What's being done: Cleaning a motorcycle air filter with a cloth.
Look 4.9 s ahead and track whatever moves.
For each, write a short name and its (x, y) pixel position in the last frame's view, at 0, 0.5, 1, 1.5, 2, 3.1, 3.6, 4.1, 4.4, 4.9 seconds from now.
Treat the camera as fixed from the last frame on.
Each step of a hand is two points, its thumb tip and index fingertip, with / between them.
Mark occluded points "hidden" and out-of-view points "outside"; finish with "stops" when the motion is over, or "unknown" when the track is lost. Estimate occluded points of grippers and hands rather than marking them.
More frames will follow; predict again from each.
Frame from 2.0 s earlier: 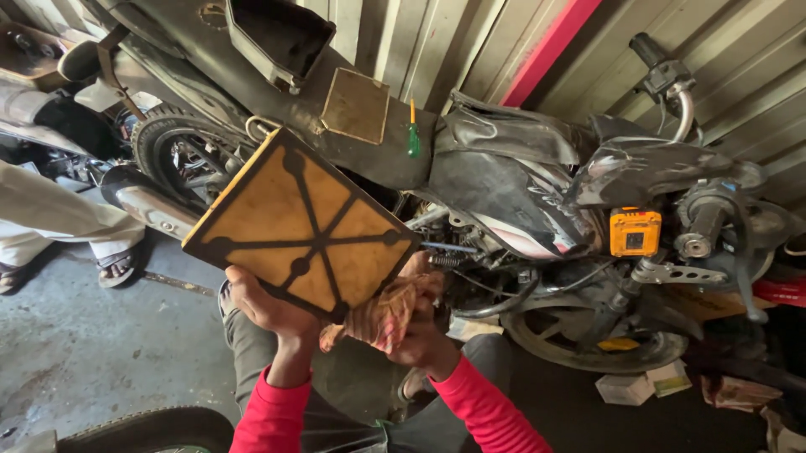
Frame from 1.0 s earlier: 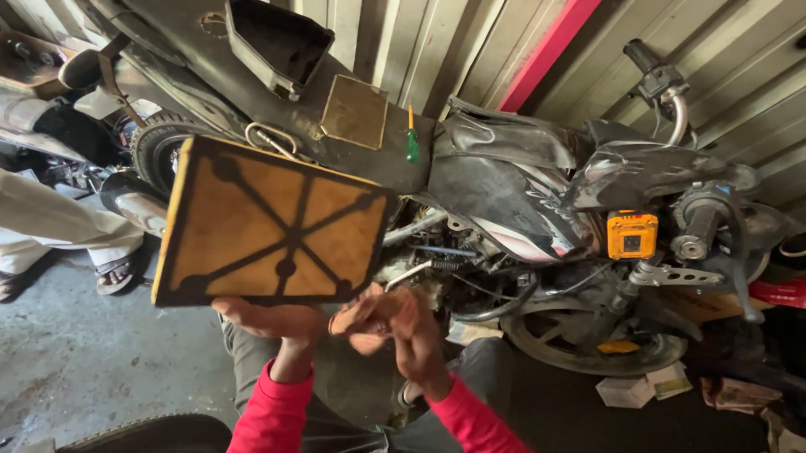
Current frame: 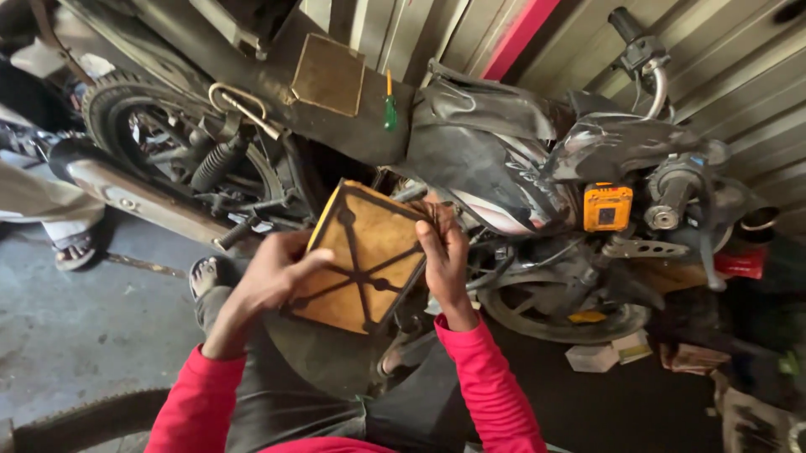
yellow foam air filter with black frame: (359, 258) (351, 275) (343, 282) (342, 282) (340, 274) (354, 273) (351, 262) stops
orange striped cloth: (436, 218) (443, 235) (389, 227) (376, 233) (391, 229) (402, 218) (419, 214) (409, 217) (405, 219) (413, 218)
left hand: (330, 253)/(328, 247) (324, 271)/(332, 278) (327, 279)/(327, 283) (330, 284)/(332, 278) (328, 277)/(330, 274) (341, 288)/(341, 280) (328, 273)/(329, 274) (332, 278)/(332, 276) stops
right hand: (422, 222)/(416, 212) (420, 247)/(412, 233) (371, 256)/(362, 252) (357, 262)/(349, 256) (371, 250)/(360, 239) (395, 228)/(392, 215) (425, 191)/(428, 176) (398, 203)/(404, 190) (403, 208)/(407, 202) (410, 202)/(422, 192)

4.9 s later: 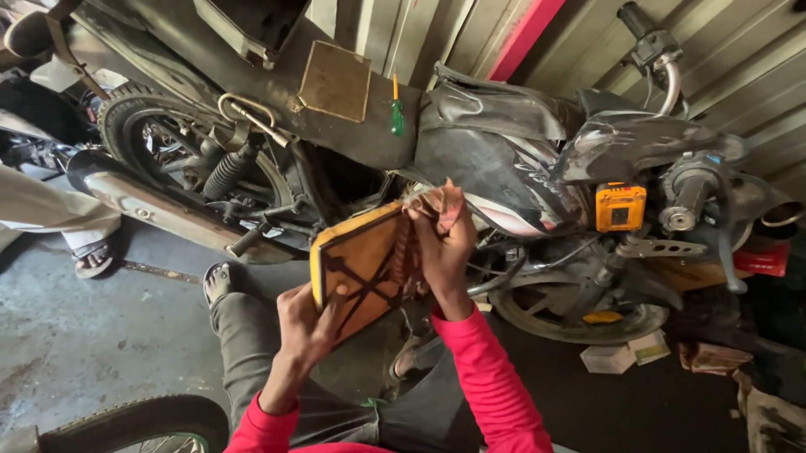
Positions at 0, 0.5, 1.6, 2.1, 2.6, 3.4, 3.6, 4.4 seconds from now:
yellow foam air filter with black frame: (359, 269) (344, 262) (347, 258) (326, 250) (325, 253) (317, 242) stops
orange striped cloth: (422, 224) (409, 253) (424, 221) (390, 287) (417, 245) (367, 275) (392, 247) (387, 272)
left hand: (341, 287)/(340, 287) (324, 279)/(326, 280) (331, 283)/(331, 283) (307, 275)/(309, 284) (310, 280)/(313, 280) (300, 280)/(306, 290) (296, 282)/(297, 301) (298, 278)/(301, 282)
right hand: (419, 208)/(431, 197) (400, 246)/(410, 259) (409, 218)/(416, 208) (403, 266)/(407, 262) (398, 244)/(406, 235) (330, 295)/(331, 292) (382, 240)/(383, 239) (395, 249)/(400, 241)

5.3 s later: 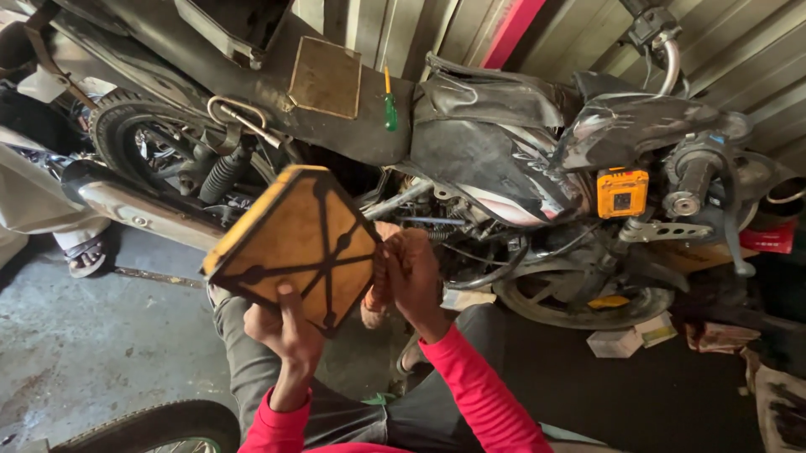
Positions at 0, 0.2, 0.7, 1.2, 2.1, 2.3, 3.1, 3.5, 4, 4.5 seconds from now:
yellow foam air filter with black frame: (298, 249) (289, 249) (282, 249) (262, 241) (286, 246) (289, 247) (309, 248) (302, 244) (306, 246) (288, 244)
orange striped cloth: (379, 277) (387, 277) (390, 272) (342, 341) (401, 261) (395, 261) (442, 229) (453, 249) (367, 253) (395, 272)
left hand: (284, 282)/(294, 290) (272, 281)/(283, 279) (265, 286)/(282, 297) (242, 284)/(267, 290) (265, 283)/(285, 296) (268, 278)/(286, 285) (282, 268)/(294, 264) (276, 267)/(292, 267) (287, 271)/(300, 272) (267, 271)/(282, 279)
right hand: (388, 248)/(393, 244) (387, 264)/(396, 260) (381, 272)/(379, 266) (336, 344)/(346, 356) (388, 248)/(393, 232) (385, 249)/(395, 234) (482, 195)/(473, 187) (464, 247)/(480, 224) (363, 283)/(364, 276) (400, 263)/(404, 270)

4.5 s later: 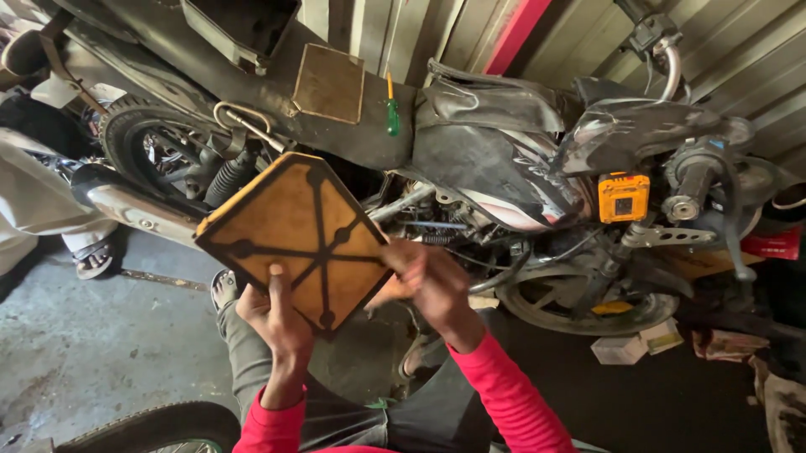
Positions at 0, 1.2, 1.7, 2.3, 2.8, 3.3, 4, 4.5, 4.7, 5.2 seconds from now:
yellow foam air filter with black frame: (296, 242) (315, 243) (320, 247) (318, 235) (324, 226) (331, 221) (355, 241) (377, 248) (374, 247) (357, 253)
orange striped cloth: (401, 271) (402, 277) (379, 263) (384, 267) (408, 281) (389, 307) (468, 305) (383, 254) (381, 260) (434, 251)
left hand: (275, 268)/(290, 275) (276, 294)/(293, 312) (278, 297)/(295, 318) (280, 280)/(296, 302) (274, 261)/(304, 275) (275, 258)/(299, 286) (315, 251)/(318, 228) (343, 263)/(356, 260) (340, 265)/(354, 256) (320, 264)/(331, 256)
right hand: (405, 262)/(410, 269) (385, 281)/(387, 264) (366, 287)/(374, 278) (392, 265)/(393, 271) (399, 285)/(408, 284) (379, 343)/(374, 333) (439, 297)/(435, 295) (370, 286)/(362, 280) (369, 288)/(359, 277) (413, 240)/(419, 236)

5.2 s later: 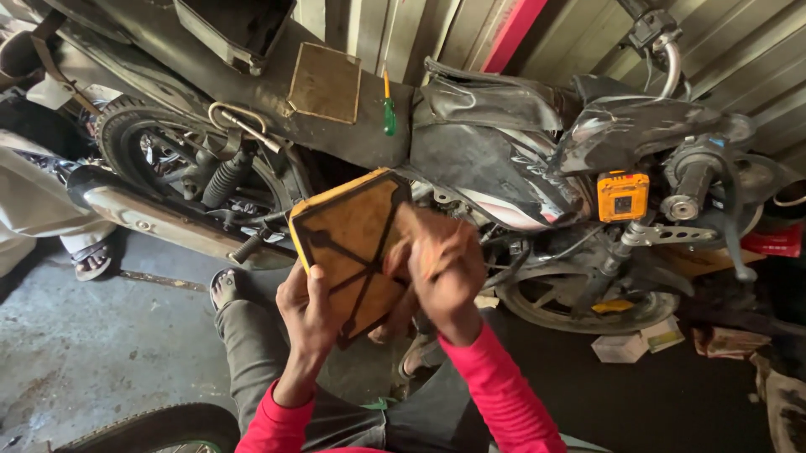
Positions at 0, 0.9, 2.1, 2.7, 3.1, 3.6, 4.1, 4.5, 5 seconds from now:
yellow foam air filter with black frame: (354, 254) (355, 245) (329, 236) (327, 245) (324, 244) (320, 241) (331, 236) (325, 235) (314, 231)
orange striped cloth: (432, 252) (353, 260) (365, 306) (363, 281) (373, 270) (393, 263) (366, 309) (364, 323) (373, 313)
left hand: (317, 265)/(328, 257) (317, 268)/(334, 257) (273, 261)/(292, 282) (281, 262)/(304, 251) (276, 265)/(295, 243) (272, 267)/(290, 240) (273, 259)/(288, 232) (268, 257)/(288, 238) (255, 257)/(278, 241)
right hand: (411, 240)/(416, 236) (352, 279)/(360, 285) (351, 335)/(357, 337) (369, 301)/(366, 300) (379, 275)/(382, 277) (396, 259)/(395, 253) (360, 329)/(375, 328) (371, 346)/(370, 344) (380, 349)/(378, 333)

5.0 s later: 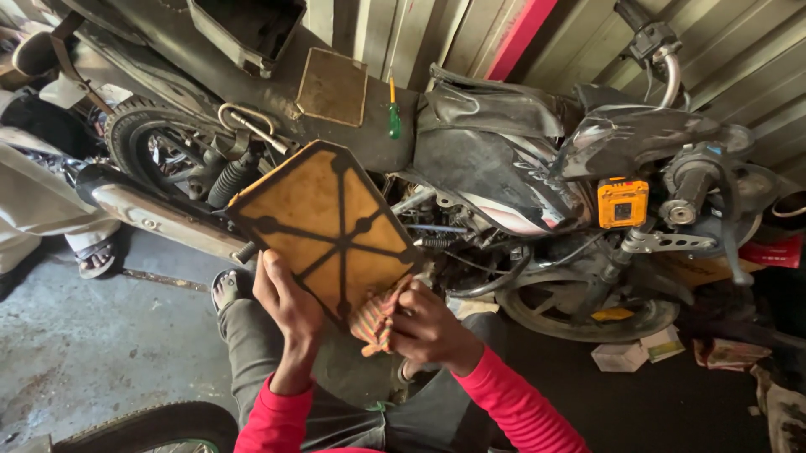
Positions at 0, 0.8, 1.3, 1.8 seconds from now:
yellow foam air filter with black frame: (325, 232) (342, 245) (345, 245) (354, 224)
orange striped cloth: (380, 315) (433, 241) (429, 261) (393, 287)
left hand: (267, 255)/(289, 240) (279, 262)/(304, 260) (285, 259)/(303, 271) (350, 262)/(340, 238)
right hand: (386, 351)/(385, 334) (423, 262)/(418, 228) (418, 262)/(413, 247) (391, 273)/(404, 264)

